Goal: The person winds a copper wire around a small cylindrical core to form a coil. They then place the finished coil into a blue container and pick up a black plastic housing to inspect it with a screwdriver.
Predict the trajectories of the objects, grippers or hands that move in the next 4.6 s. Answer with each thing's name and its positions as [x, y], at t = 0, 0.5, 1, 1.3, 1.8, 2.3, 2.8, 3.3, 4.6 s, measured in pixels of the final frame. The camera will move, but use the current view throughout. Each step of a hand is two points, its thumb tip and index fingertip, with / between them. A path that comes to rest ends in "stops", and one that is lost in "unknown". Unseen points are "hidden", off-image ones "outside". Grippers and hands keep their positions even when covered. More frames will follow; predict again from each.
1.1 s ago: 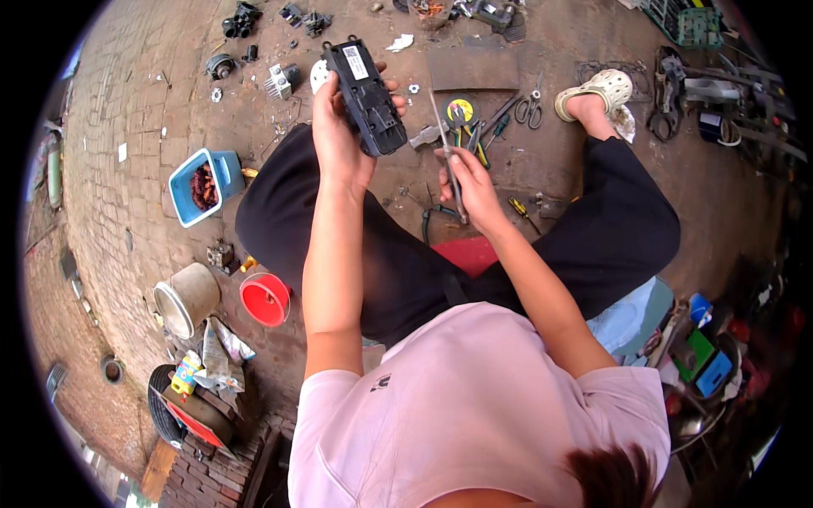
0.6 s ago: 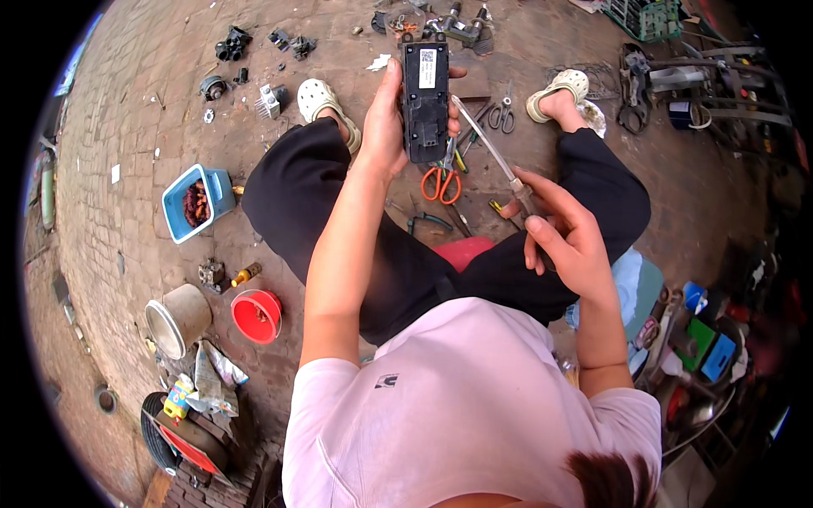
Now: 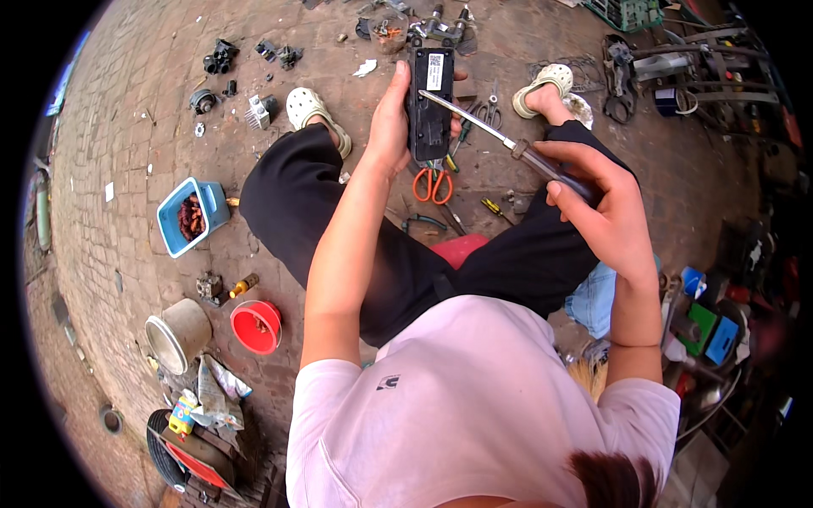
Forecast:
black plastic housing with white label: [431, 103] [434, 101] [432, 98] [418, 92] [410, 104] [419, 94] [424, 93] [349, 82] [309, 110]
long brown-handled screwdriver: [514, 146] [516, 131] [517, 123] [515, 114] [503, 123] [526, 99] [515, 106] [521, 83] [471, 165]
left hand: [395, 61]/[458, 75] [401, 60]/[456, 73] [399, 61]/[452, 72] [384, 65]/[432, 75] [383, 75]/[424, 97] [372, 61]/[442, 67] [375, 60]/[448, 66] [301, 74]/[362, 54] [272, 100]/[318, 85]
right hand: [559, 189]/[547, 156] [566, 166]/[550, 133] [564, 152]/[548, 120] [556, 138]/[543, 123] [538, 146]/[519, 116] [584, 134]/[553, 93] [590, 142]/[570, 99] [567, 103]/[559, 76] [462, 138]/[479, 132]

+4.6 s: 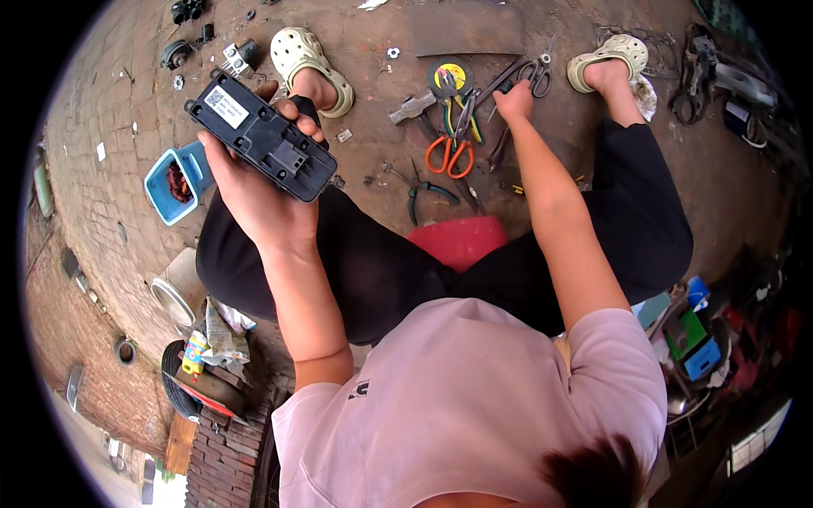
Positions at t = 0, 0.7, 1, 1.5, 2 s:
black plastic housing with white label: [263, 135] [358, 115] [395, 157] [407, 158] [406, 157]
green-handled screwdriver: hidden [553, 168] [524, 245] [497, 252] [504, 235]
left hand: [206, 135]/[273, 87] [265, 99]/[387, 53] [266, 119]/[445, 79] [273, 120]/[460, 79] [278, 144]/[435, 92]
right hand: [495, 92]/[518, 87] [580, 206]/[576, 197] [525, 339]/[561, 333] [485, 356]/[512, 382] [472, 341]/[513, 367]

